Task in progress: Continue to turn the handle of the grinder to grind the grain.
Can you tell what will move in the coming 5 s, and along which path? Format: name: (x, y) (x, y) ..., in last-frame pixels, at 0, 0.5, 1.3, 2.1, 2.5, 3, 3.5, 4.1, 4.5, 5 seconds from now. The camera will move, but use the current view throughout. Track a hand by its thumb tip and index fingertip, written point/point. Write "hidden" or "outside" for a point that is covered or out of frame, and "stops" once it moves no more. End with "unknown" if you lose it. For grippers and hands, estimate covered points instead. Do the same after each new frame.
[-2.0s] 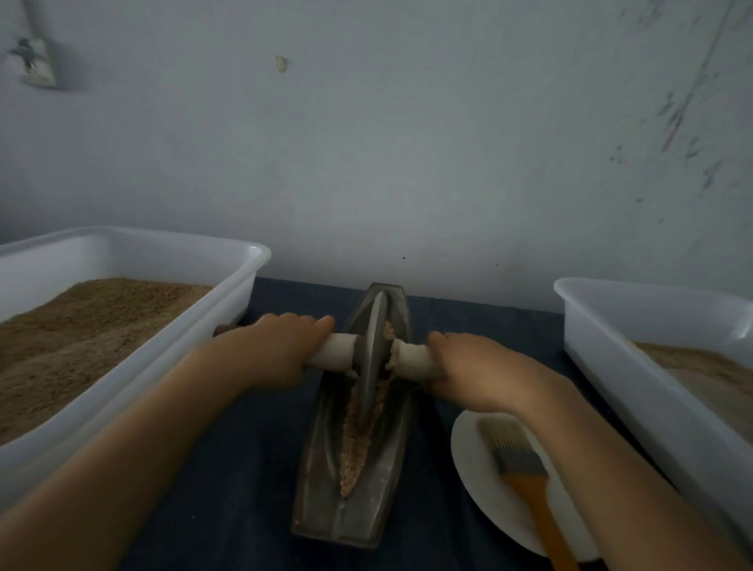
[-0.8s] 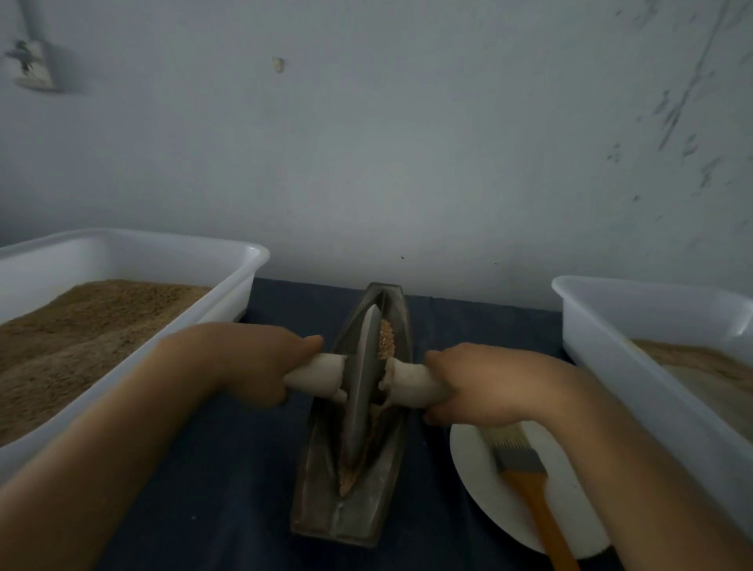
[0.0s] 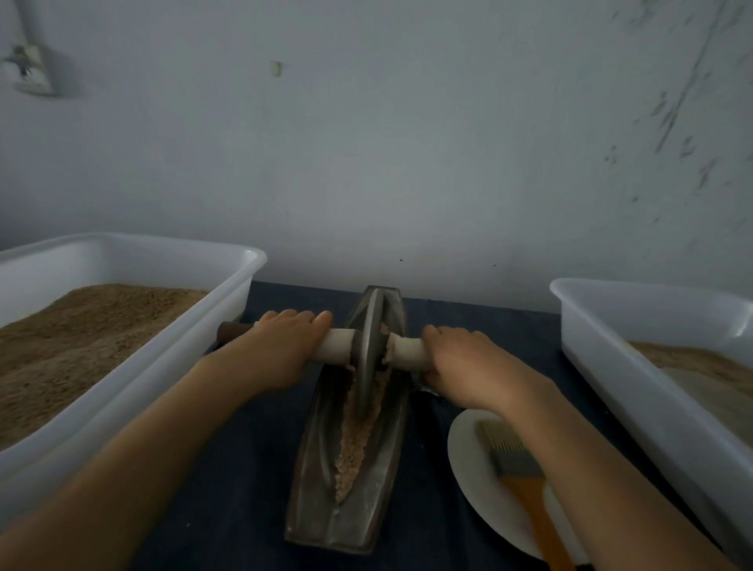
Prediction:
metal grinding wheel with cloth-wrapped handle: (369, 350) (362, 369) (360, 386) (369, 349) (361, 388) (371, 340) (359, 387) (370, 345) (356, 387) (372, 338)
left hand: (314, 355)/(334, 321) (300, 386)/(323, 356) (287, 408)/(318, 379) (316, 358)/(331, 328) (288, 411)/(314, 383) (330, 345)/(331, 320) (290, 411)/(308, 388) (325, 350)/(328, 328) (291, 416)/(309, 390) (330, 341)/(327, 323)
right hand: (420, 365)/(420, 346) (417, 390)/(418, 371) (412, 422)/(425, 403) (418, 366)/(421, 348) (413, 425)/(428, 409) (419, 354)/(420, 336) (413, 426)/(426, 407) (420, 361)/(420, 343) (412, 422)/(421, 401) (414, 353)/(417, 330)

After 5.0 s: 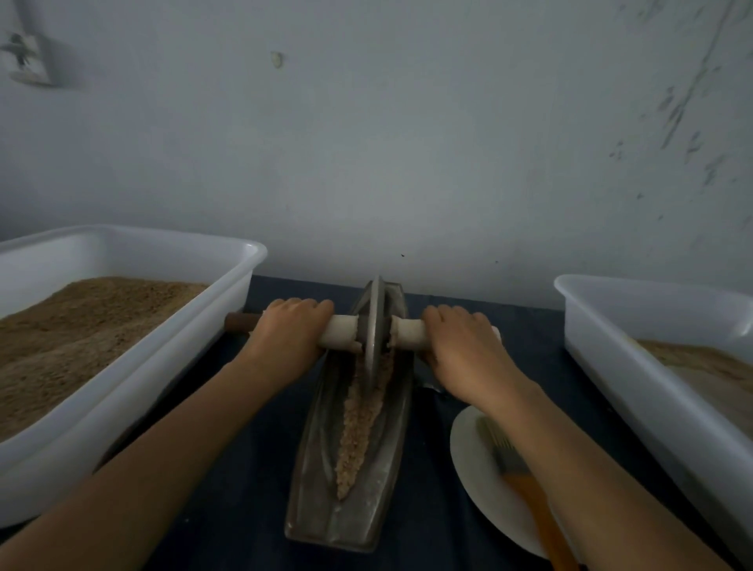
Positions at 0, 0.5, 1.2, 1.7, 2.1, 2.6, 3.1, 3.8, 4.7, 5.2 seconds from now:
metal grinding wheel with cloth-wrapped handle: (374, 333) (362, 381) (370, 350) (364, 365) (371, 337) (360, 378) (372, 339) (374, 344) (367, 356) (376, 340)
left hand: (332, 337)/(329, 318) (292, 410)/(301, 387) (318, 361)/(325, 337) (303, 390)/(317, 364) (327, 341)/(326, 321) (295, 407)/(307, 385) (325, 346)/(325, 323) (320, 355)/(325, 331) (308, 379)/(321, 351) (329, 345)/(330, 321)
right hand: (417, 349)/(419, 326) (420, 419)/(427, 402) (424, 365)/(424, 351) (421, 383)/(421, 366) (420, 353)/(421, 330) (415, 413)/(421, 391) (422, 352)/(423, 333) (420, 362)/(424, 344) (418, 372)/(420, 355) (434, 342)/(413, 307)

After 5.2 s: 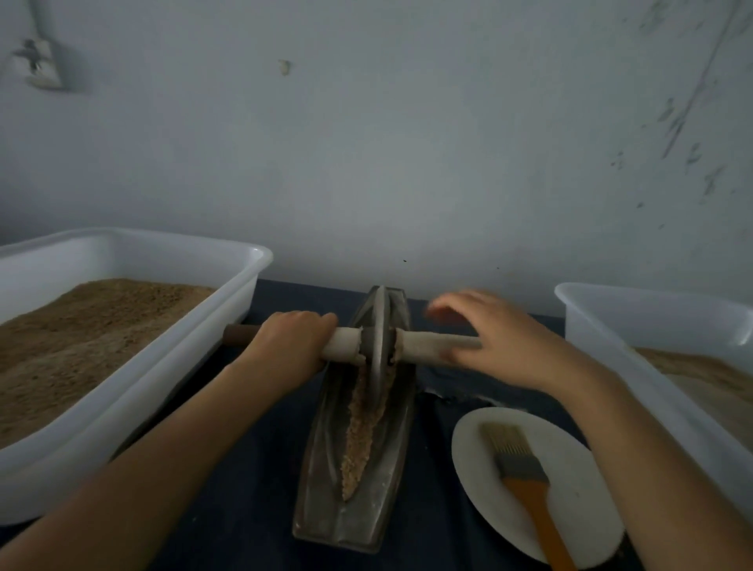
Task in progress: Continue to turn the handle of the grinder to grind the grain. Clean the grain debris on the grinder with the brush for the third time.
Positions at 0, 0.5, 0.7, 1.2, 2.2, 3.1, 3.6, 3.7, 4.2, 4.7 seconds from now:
metal grinding wheel with cloth-wrapped handle: (379, 345) (379, 344) (379, 343) (379, 339) (380, 335) (369, 373) (370, 369) (370, 369) (370, 369) (371, 357)
orange-handled brush: (528, 487) (531, 503) (520, 485) (388, 352) (389, 374) (412, 273) (404, 283) (403, 285) (410, 288) (569, 367)
left hand: (333, 349)/(334, 325) (330, 350)/(331, 325) (329, 350)/(331, 325) (331, 347)/(334, 326) (323, 355)/(333, 332) (310, 387)/(318, 360) (309, 395)/(314, 361) (309, 395)/(316, 361) (305, 398)/(316, 364) (329, 361)/(333, 334)
right hand: (436, 348)/(416, 313) (532, 521)/(491, 500) (507, 496)/(502, 493) (365, 330)/(379, 354) (367, 361)/(378, 367) (412, 251)/(417, 258) (394, 274)/(395, 281) (396, 276)/(400, 284) (404, 278)/(404, 286) (564, 385)/(557, 375)

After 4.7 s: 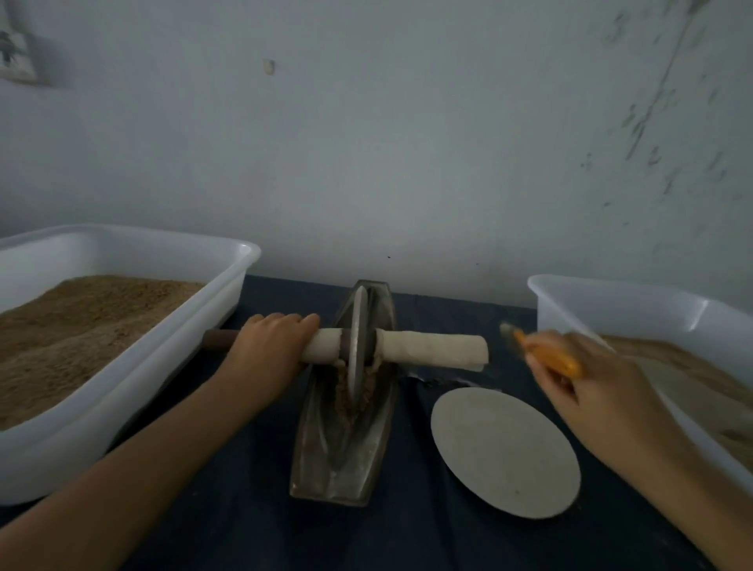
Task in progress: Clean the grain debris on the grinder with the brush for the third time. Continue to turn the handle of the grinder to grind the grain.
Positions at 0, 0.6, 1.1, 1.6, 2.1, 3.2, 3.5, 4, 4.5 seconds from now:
metal grinding wheel with cloth-wrapped handle: (358, 345) (358, 344) (361, 346) (364, 323) (362, 352) (361, 340) (367, 315) (362, 371) (378, 314)
orange-handled brush: (535, 347) (489, 458) (487, 451) stops
left hand: (318, 350)/(321, 324) (316, 349)/(319, 328) (323, 354)/(326, 329) (327, 328)/(327, 305) (322, 356)/(326, 328) (312, 352)/(321, 325) (329, 326)/(333, 290) (297, 392)/(319, 368) (332, 314)/(333, 281)
right hand: (531, 363)/(525, 355) (515, 519)/(459, 471) (401, 363)/(401, 324) (413, 327)/(409, 313) (397, 364)/(391, 328) (411, 353)/(408, 331) (412, 324)/(407, 303) (411, 406)/(420, 383) (417, 335)/(411, 312)

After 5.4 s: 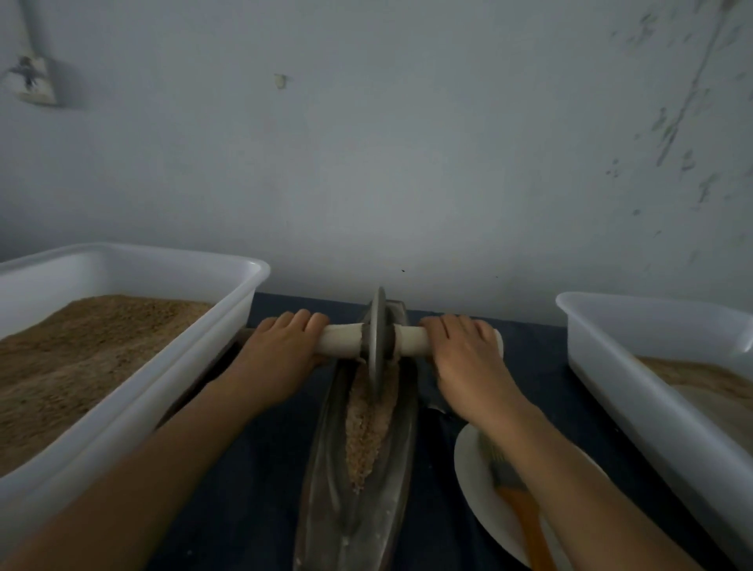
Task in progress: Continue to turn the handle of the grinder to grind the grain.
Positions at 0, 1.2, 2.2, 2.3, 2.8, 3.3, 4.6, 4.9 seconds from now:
metal grinding wheel with cloth-wrapped handle: (378, 340) (381, 368) (380, 379) (378, 399) (378, 339) (376, 402) (378, 390) (385, 340)
left hand: (336, 352)/(334, 318) (325, 379)/(337, 351) (326, 392)/(337, 366) (316, 415)/(328, 390) (336, 347)/(337, 318) (310, 421)/(317, 402) (314, 412)/(322, 391) (336, 345)/(341, 316)
right hand: (427, 359)/(415, 319) (431, 395)/(433, 377) (434, 410)/(439, 392) (441, 445)/(442, 414) (438, 349)/(424, 323) (441, 449)/(445, 417) (435, 429)/(437, 402) (433, 354)/(425, 326)

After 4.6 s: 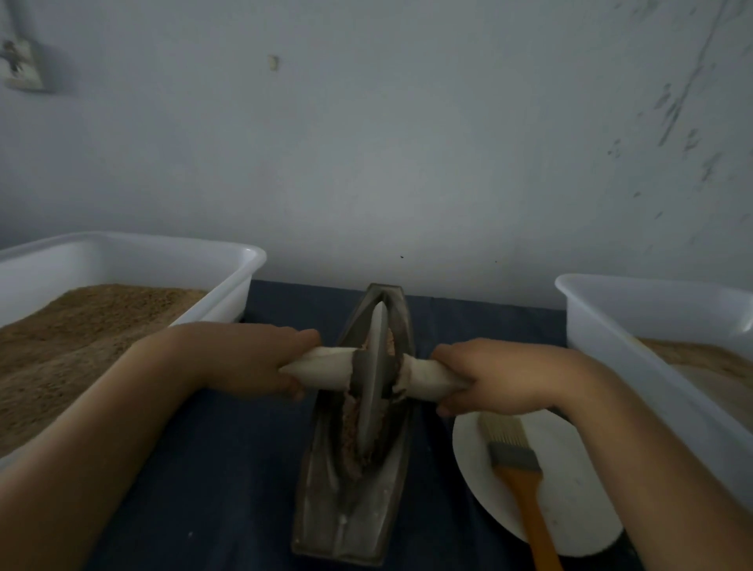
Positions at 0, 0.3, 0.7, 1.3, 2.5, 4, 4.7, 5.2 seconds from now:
metal grinding wheel with cloth-wrapped handle: (375, 373) (383, 324) (373, 357) (379, 328) (379, 325) (374, 374) (374, 329) (375, 379)
left hand: (312, 395)/(319, 375) (333, 329)/(339, 301) (319, 378)/(328, 353) (331, 335)/(334, 305) (330, 330)/(340, 288) (311, 389)/(322, 373) (329, 340)/(338, 311) (313, 398)/(324, 379)
right hand: (433, 411)/(435, 384) (431, 337)/(423, 310) (422, 377)/(426, 360) (425, 338)/(417, 312) (425, 336)/(422, 310) (425, 407)/(428, 383) (426, 337)/(420, 315) (427, 415)/(427, 390)

